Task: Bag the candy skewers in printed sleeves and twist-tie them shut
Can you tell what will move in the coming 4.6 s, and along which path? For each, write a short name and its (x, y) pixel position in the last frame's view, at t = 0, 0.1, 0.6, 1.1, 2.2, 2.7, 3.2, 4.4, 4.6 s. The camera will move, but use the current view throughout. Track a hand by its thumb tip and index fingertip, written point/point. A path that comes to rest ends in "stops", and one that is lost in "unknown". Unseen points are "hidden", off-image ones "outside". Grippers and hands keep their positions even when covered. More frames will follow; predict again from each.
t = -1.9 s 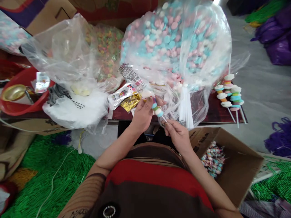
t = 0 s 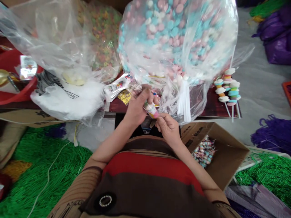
pastel candy skewer: (146, 104) (146, 99) (155, 85) (148, 85) (175, 111) (165, 104) (114, 82) (110, 84) (114, 84)
clear printed sleeve: (143, 99) (145, 98) (154, 84) (149, 87) (175, 111) (166, 103) (113, 79) (110, 82) (113, 82)
left hand: (149, 84)/(149, 89) (158, 90)/(154, 98) (160, 106)/(163, 103) (158, 107)/(155, 110) (172, 128)/(166, 134) (160, 116)/(158, 124) (120, 88)/(124, 97) (115, 88)/(120, 98) (117, 90)/(121, 99)
right hand: (158, 116)/(154, 119) (158, 115)/(154, 118) (162, 111)/(160, 117) (161, 110)/(159, 117) unknown

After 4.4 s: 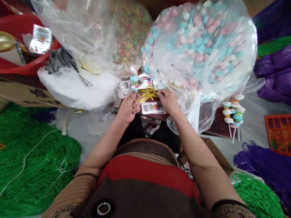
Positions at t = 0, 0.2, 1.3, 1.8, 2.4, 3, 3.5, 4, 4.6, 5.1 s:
pastel candy skewer: (134, 81) (136, 82) (144, 78) (152, 80) (148, 77) (159, 83) (169, 88) (176, 98) (173, 92) (171, 91)
clear printed sleeve: (134, 78) (136, 79) (144, 76) (153, 79) (149, 75) (160, 81) (170, 86) (177, 97) (174, 90) (173, 89)
gold twist tie: hidden hidden hidden hidden hidden (159, 100) (160, 104) (163, 107) (165, 104) (163, 102)
left hand: (137, 86)/(139, 97) (138, 88)/(140, 98) (147, 83)/(150, 91) (151, 88)/(148, 95) (147, 89)/(144, 93) unknown
right hand: (158, 93)/(156, 96) (160, 92)/(157, 95) (160, 93)/(158, 95) (161, 90)/(160, 93) (163, 89)/(159, 84) (164, 100)/(160, 103) (166, 100)/(164, 104) (168, 107)/(161, 106) (167, 102)/(163, 105) (166, 102)/(165, 106)

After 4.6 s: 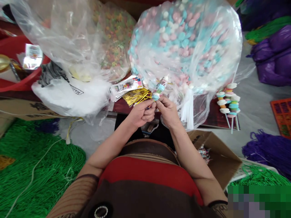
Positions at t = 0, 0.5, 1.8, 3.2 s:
pastel candy skewer: (160, 90) (159, 89) (166, 110) (197, 151)
clear printed sleeve: (161, 88) (160, 87) (166, 110) (197, 151)
gold twist tie: (154, 102) (153, 101) (147, 99) hidden
left hand: (153, 99)/(153, 107) (153, 98)/(150, 104) (158, 99)/(157, 90) (183, 127)/(176, 130)
right hand: (155, 100)/(153, 103) (156, 100)/(155, 104) (158, 104)/(159, 105) (217, 137)/(198, 133)

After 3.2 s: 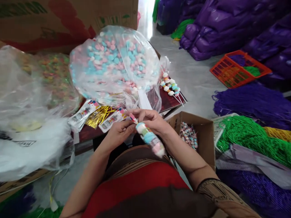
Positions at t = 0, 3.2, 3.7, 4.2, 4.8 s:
left hand: (135, 124)/(136, 129) (82, 56)/(96, 48) unknown

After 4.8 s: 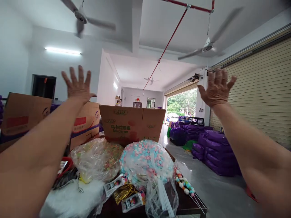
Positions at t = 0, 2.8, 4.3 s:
clear printed sleeve: (133, 202) (133, 202) (144, 191)
left hand: (105, 90)/(88, 71) (131, 180)/(129, 180) (144, 185)/(143, 187)
right hand: (198, 83)/(207, 71) (148, 173)/(148, 171) (146, 182)/(146, 189)

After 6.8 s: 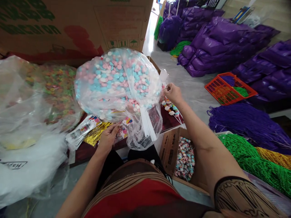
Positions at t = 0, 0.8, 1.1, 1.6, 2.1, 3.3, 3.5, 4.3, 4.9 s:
clear printed sleeve: hidden (119, 131) (119, 131) (120, 132) (117, 135) (110, 140) (109, 141) (104, 141) (103, 132)
pastel candy skewer: (165, 97) (169, 99) (170, 100) (157, 111) (139, 121) (137, 119) (127, 125) (119, 137) (133, 119)
right hand: (164, 88)/(165, 89) (172, 86)/(173, 80) (186, 83)/(187, 82) (173, 95)/(174, 94) (160, 100)/(161, 97) (159, 104)/(159, 103) (150, 109)/(151, 108) (129, 146)/(126, 148) (133, 133)/(134, 132)

